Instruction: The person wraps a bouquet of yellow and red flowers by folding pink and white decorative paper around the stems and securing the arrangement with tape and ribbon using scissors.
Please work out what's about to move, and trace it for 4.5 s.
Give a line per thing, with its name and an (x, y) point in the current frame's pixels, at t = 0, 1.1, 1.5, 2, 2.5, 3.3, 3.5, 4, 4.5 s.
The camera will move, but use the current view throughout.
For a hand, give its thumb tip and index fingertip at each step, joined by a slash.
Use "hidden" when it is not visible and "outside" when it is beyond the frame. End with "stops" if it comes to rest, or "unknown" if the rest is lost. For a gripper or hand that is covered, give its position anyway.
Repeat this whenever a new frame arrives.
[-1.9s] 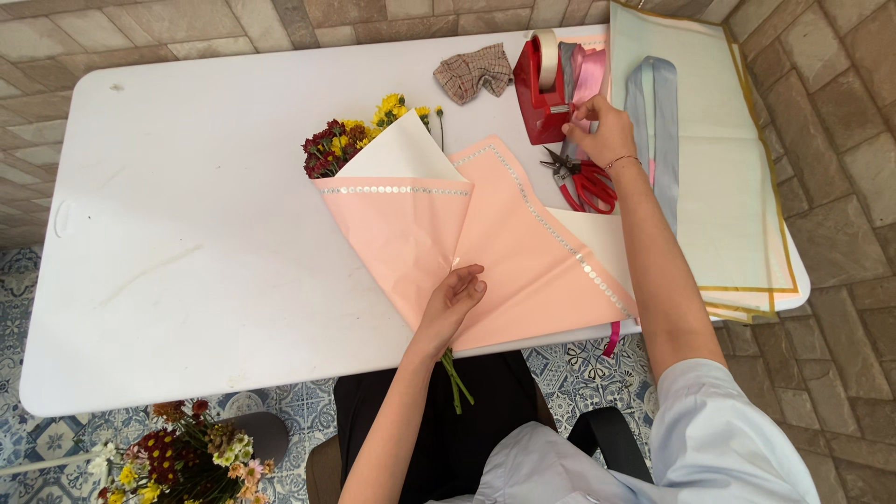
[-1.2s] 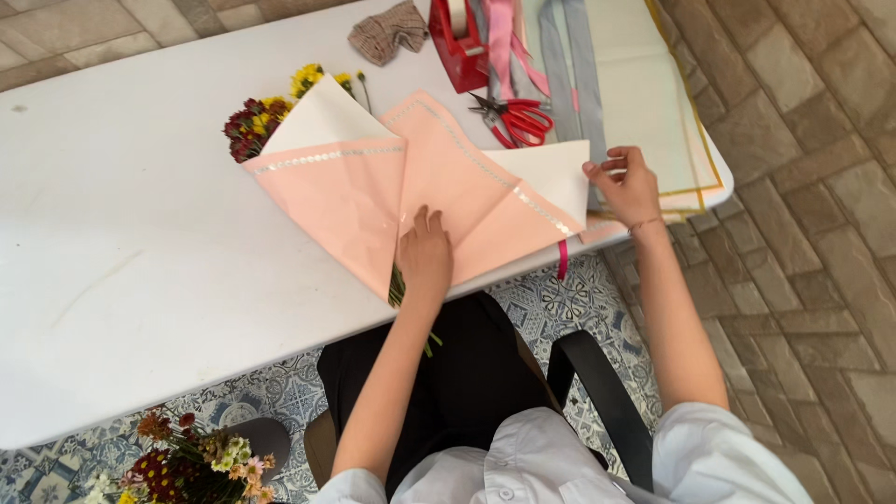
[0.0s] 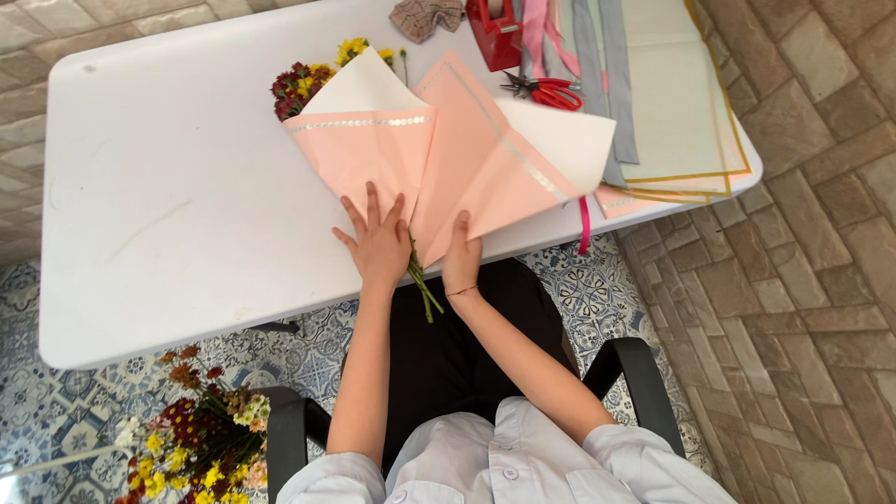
flower bouquet in pink and white paper: (371, 151) (338, 158) (344, 163) (344, 161) (335, 135) (313, 140) (310, 144) (293, 168) (305, 177)
left hand: (403, 225)/(403, 198) (367, 236)/(365, 219) (350, 239)/(356, 231) (339, 247)/(361, 234) (360, 235)/(380, 224) (308, 253)/(348, 220) (391, 233)/(358, 221) (386, 229)/(344, 223) (387, 242)/(347, 235)
right hand: (458, 221)/(452, 217) (359, 213)/(341, 201) (393, 226)/(411, 208) (398, 221)/(394, 242) (391, 225)/(386, 242) (386, 232)/(381, 246) (390, 234)/(377, 242) (380, 233)/(387, 262) (374, 195)/(369, 196)

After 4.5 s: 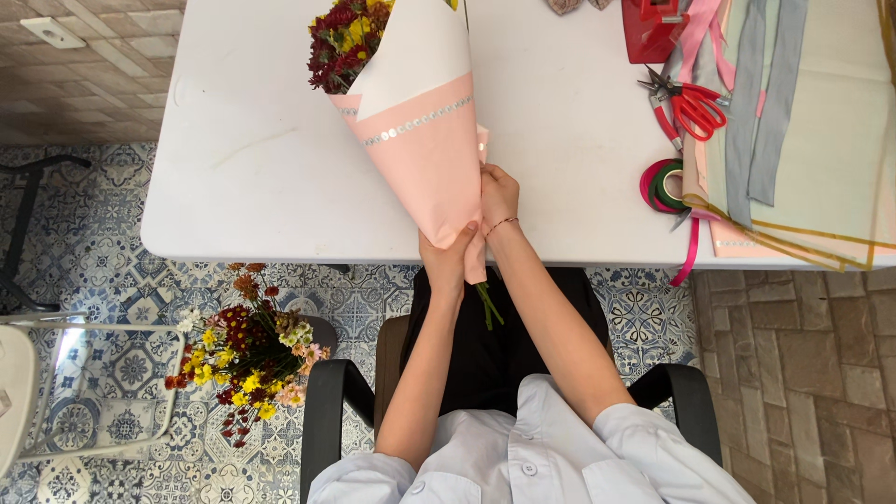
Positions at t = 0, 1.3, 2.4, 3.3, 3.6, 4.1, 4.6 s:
flower bouquet in pink and white paper: (417, 133) (437, 150) (436, 152) (433, 154) (437, 156) (432, 153) (429, 150)
red-handled scissors: (687, 102) (687, 102) (687, 102) (687, 102) (687, 102) (693, 97) (793, 86)
left hand: (483, 220)/(442, 202) (494, 200)/(481, 172) (488, 183)/(484, 167) (485, 186)/(482, 168) (487, 185)/(485, 168) (504, 183)/(499, 168) (675, 62)/(651, 66)
right hand: (476, 167)/(471, 167) (484, 178)/(483, 177) (693, 13)/(683, 30) (701, 13)/(699, 31) (708, 69)/(717, 64) (700, 123)/(707, 100) (783, 119)/(785, 94)

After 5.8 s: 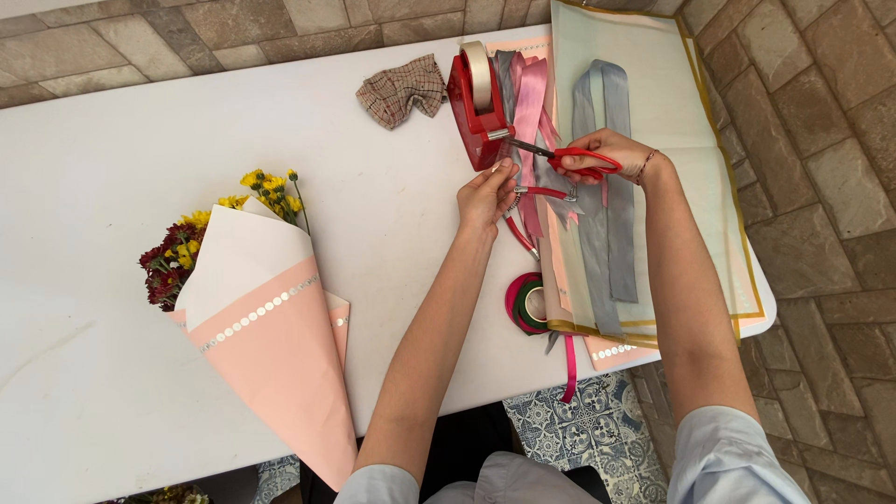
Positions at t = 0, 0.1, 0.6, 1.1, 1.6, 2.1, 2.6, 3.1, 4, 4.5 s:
flower bouquet in pink and white paper: (263, 325) (263, 325) (263, 325) (263, 325) (263, 325) (268, 328) (279, 304) stops
red-handled scissors: (564, 157) (564, 156) (563, 170) (546, 202) (542, 225) stops
piece of clear tape: (504, 153) (504, 152) (502, 170) (451, 300) (385, 411) (404, 369) hidden hidden hidden hidden
left hand: (511, 159)/(508, 164) (511, 158)/(508, 164) (510, 174)/(506, 177) (449, 307)/(448, 292) (379, 434)/(382, 419) (307, 436)/(283, 405) (339, 395)/(323, 372) (340, 389)/(324, 380) (323, 381)/(286, 366) (324, 377)/(288, 365)
right hand: (556, 166)/(558, 171) (556, 165)/(560, 171) (554, 185)/(566, 183) (547, 227)/(567, 194) (392, 420)/(386, 380) (403, 359)/(412, 357) (343, 328)/(354, 280) (336, 327)/(369, 260) (312, 360)/(325, 347) (323, 352)/(332, 345)

